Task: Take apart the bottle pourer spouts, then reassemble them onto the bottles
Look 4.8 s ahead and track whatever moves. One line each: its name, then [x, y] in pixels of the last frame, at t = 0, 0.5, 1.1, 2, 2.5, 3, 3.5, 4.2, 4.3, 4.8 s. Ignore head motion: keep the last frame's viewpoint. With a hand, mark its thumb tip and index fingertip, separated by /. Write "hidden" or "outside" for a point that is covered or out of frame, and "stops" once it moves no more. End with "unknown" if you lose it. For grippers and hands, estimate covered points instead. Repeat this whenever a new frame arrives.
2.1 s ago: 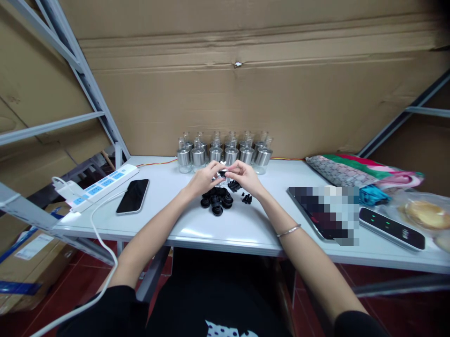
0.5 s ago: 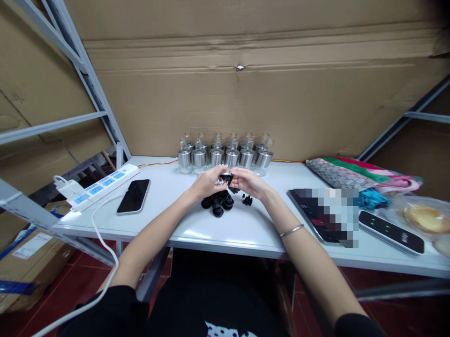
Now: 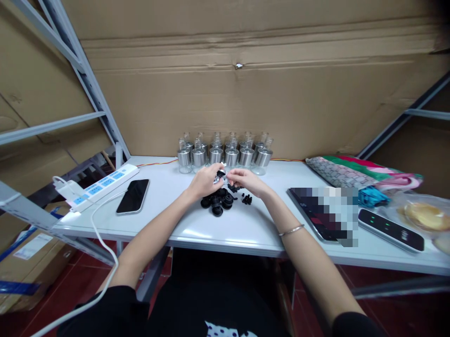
small black spout cap: hidden [231, 191] [230, 168] [227, 167] [227, 168] [227, 168] [226, 169] [226, 168] [226, 169] hidden
left hand: [220, 180]/[224, 171] [219, 178]/[219, 172] [224, 170]/[223, 175] [226, 165]/[224, 168] [226, 166]/[224, 167] [227, 167]/[224, 167] [226, 168]/[220, 166] [225, 167]/[223, 161] [224, 166]/[222, 162] [223, 165]/[218, 164]
right hand: [226, 178]/[228, 180] [234, 196]/[231, 195] [230, 169]/[231, 170] [228, 171]/[231, 175] [229, 171]/[231, 174] [231, 170]/[233, 173] [229, 172]/[230, 174] [228, 171]/[230, 173] [228, 171]/[230, 173] [221, 181]/[224, 167]

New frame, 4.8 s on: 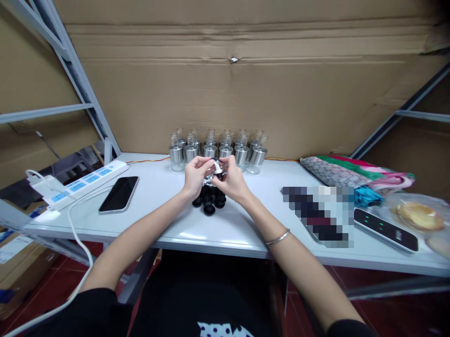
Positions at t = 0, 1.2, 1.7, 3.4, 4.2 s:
silver and black pourer spout: [217, 168] [226, 168] [226, 169] [231, 170] [241, 168]
glass bottle with steel sleeve: [176, 155] [176, 155] [176, 155] [176, 152] [186, 152]
left hand: [215, 161]/[211, 160] [221, 166]/[218, 167] [222, 167]/[218, 169] [185, 156]/[172, 141] [200, 153]/[186, 144]
right hand: [213, 178]/[217, 163] [216, 170]/[227, 160] [216, 171]/[228, 157] [220, 168]/[232, 165] [231, 163]/[231, 168]

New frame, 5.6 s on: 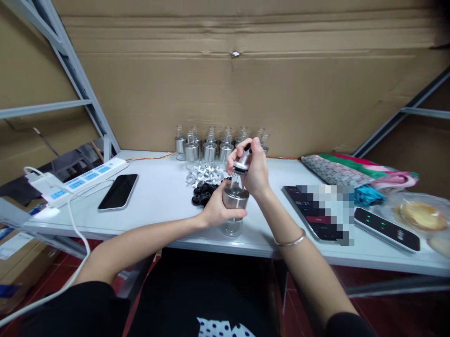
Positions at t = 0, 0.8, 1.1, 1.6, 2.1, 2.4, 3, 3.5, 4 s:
silver and black pourer spout: [242, 162] [237, 175] [235, 155] [171, 131] [170, 129] stops
glass bottle with steel sleeve: [235, 202] [236, 218] [226, 205] [171, 157] [174, 154] stops
silver pourer spout body: hidden hidden hidden hidden hidden hidden hidden [197, 169] [212, 176]
left hand: [249, 214]/[237, 191] [250, 217]/[239, 198] [241, 205]/[232, 180] [179, 158]/[169, 144] [179, 156]/[167, 142] [178, 158]/[170, 146] [198, 167]/[193, 171] [200, 162]/[194, 173] [214, 173]/[208, 178]
right hand: [255, 136]/[241, 155] [239, 153]/[236, 169] [263, 148]/[243, 155] [260, 144]/[251, 150] [253, 147]/[247, 151] [244, 150]/[244, 152] [232, 158]/[235, 157] [233, 159]/[234, 160] [213, 177]/[214, 176]

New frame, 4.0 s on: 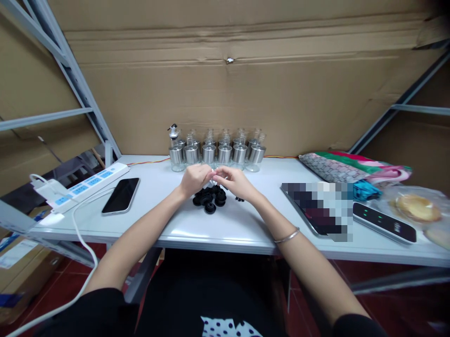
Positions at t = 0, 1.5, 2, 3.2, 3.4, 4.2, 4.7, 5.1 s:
silver pourer spout body: [212, 177] [216, 181] [218, 182] [219, 180] [221, 181] [235, 165] stops
left hand: [214, 174]/[208, 179] [223, 186]/[208, 189] [224, 188]/[209, 190] [227, 188]/[215, 189] [229, 190]/[213, 191] [197, 176]/[207, 179] [200, 179]/[207, 179] [213, 190]/[212, 189]
right hand: [212, 178]/[214, 177] [228, 178]/[230, 179] [224, 171]/[226, 174] [223, 170]/[216, 173] [224, 171]/[218, 175] [238, 152]/[233, 158] [237, 155]/[231, 159] [236, 156]/[230, 160]

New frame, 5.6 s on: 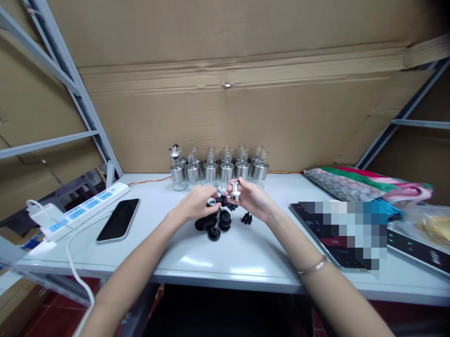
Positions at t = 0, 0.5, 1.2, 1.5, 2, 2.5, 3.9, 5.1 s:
silver pourer spout body: [235, 191] [235, 192] [238, 181] [235, 184] [234, 182] [232, 185] [214, 181] [219, 184]
black round spout stopper: [213, 201] [222, 201] [229, 194] [231, 195] [229, 193] [227, 193] [213, 187] [219, 189]
left hand: [218, 204]/[216, 202] [223, 205]/[226, 202] [223, 200]/[223, 195] [225, 200]/[224, 195] [223, 200]/[224, 187] [222, 201]/[228, 179] [211, 195]/[216, 181] [216, 194]/[222, 181]
right hand: [236, 177]/[231, 183] [236, 176]/[230, 184] [244, 169]/[242, 174] [243, 171]/[242, 173] [243, 172]/[240, 173] [240, 175]/[237, 175] [217, 196]/[214, 184] [223, 195]/[220, 185]

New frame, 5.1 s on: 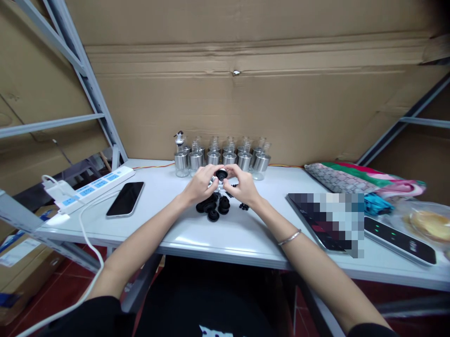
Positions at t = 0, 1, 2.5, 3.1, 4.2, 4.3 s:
silver pourer spout body: [221, 170] [221, 171] [216, 180] [217, 178] [220, 182] [220, 182]
small black spout cap: hidden hidden [241, 188] [237, 182] [224, 177] [225, 177]
left hand: [217, 179]/[224, 168] [218, 180]/[224, 172] [216, 184]/[219, 182] [220, 179]/[222, 173] [224, 188]/[225, 175] [223, 187]/[225, 174]
right hand: [224, 181]/[222, 171] [224, 181]/[225, 176] [244, 187]/[241, 189] [239, 183]/[238, 185] [227, 177]/[226, 179] [226, 176]/[226, 178]

